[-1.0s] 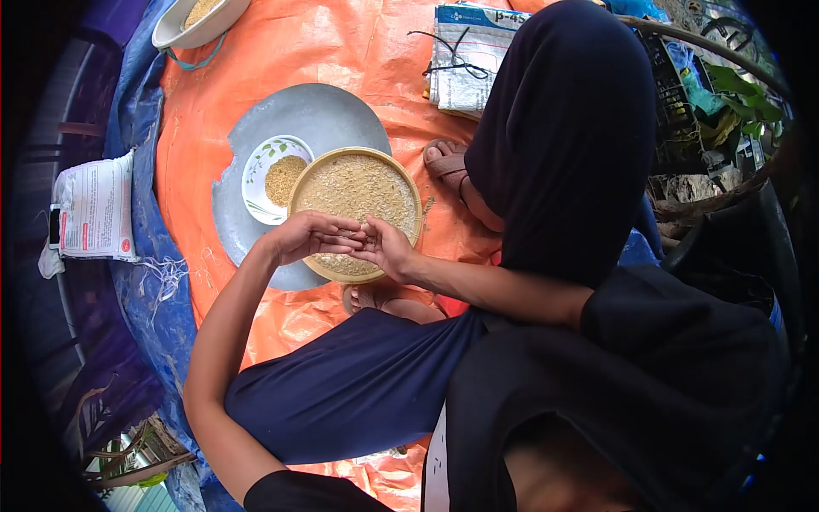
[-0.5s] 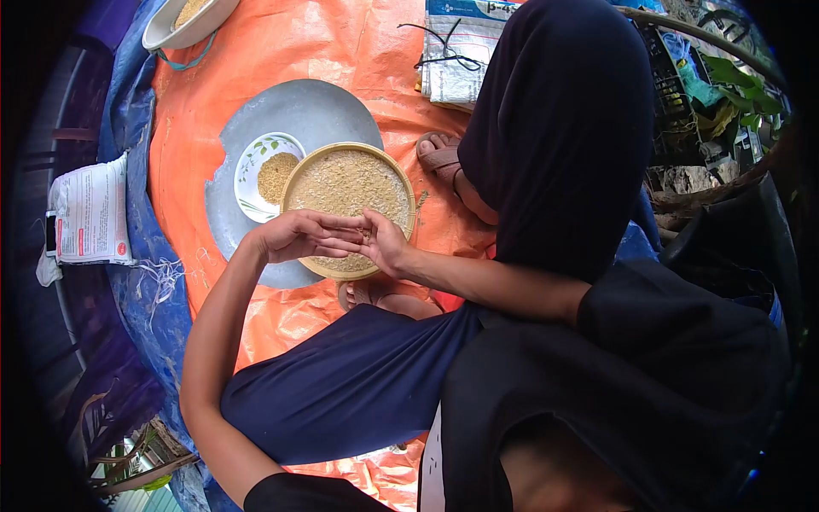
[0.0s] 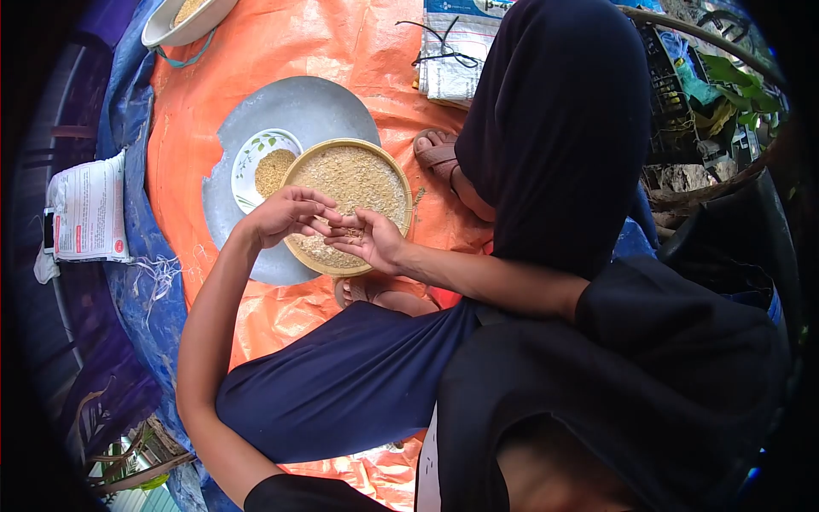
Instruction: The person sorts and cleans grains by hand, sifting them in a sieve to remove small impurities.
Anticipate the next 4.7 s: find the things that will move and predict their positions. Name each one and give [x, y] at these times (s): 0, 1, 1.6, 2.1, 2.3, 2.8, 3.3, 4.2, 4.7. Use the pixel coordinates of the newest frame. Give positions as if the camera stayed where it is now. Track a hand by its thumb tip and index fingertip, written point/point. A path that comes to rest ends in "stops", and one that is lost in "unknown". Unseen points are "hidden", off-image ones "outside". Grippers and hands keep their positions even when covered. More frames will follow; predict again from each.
handful of grains: [352, 233] hidden [259, 184] hidden hidden hidden hidden hidden hidden
left hand: [318, 208]/[333, 205] [276, 227]/[274, 241] [289, 229]/[286, 236] [318, 239]/[317, 210] [323, 244]/[325, 220] [307, 227]/[306, 219] [341, 193]/[326, 195] [369, 196]/[360, 195] [382, 174]/[348, 170]
right hand: [360, 207]/[335, 223] [236, 145]/[253, 148] [250, 198]/[256, 176] [280, 204]/[247, 189] [312, 169]/[279, 149] [332, 177]/[318, 164] [333, 194]/[345, 196] [323, 176]/[337, 179] [332, 160]/[347, 161]

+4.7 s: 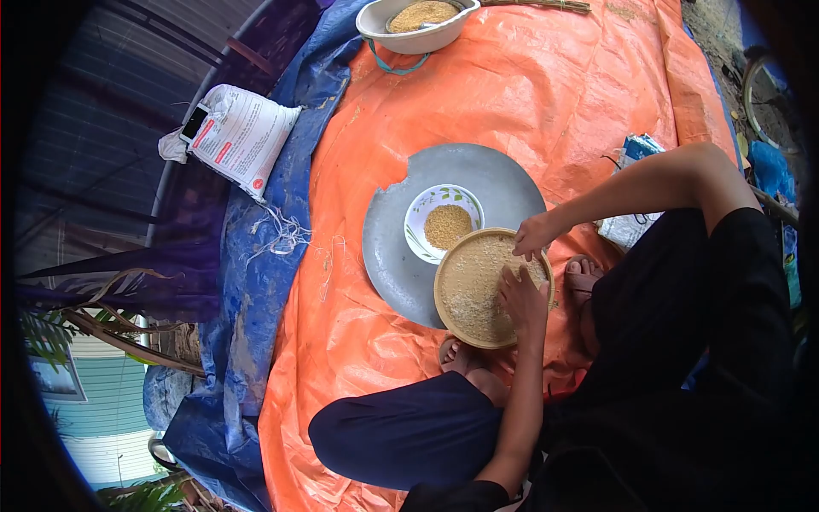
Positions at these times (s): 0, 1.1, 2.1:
left hand: [541, 282]/[519, 266] [545, 296]/[525, 280] [527, 302]/[518, 291]
right hand: [515, 255]/[522, 258] [517, 243]/[521, 274] [474, 272]/[475, 313]

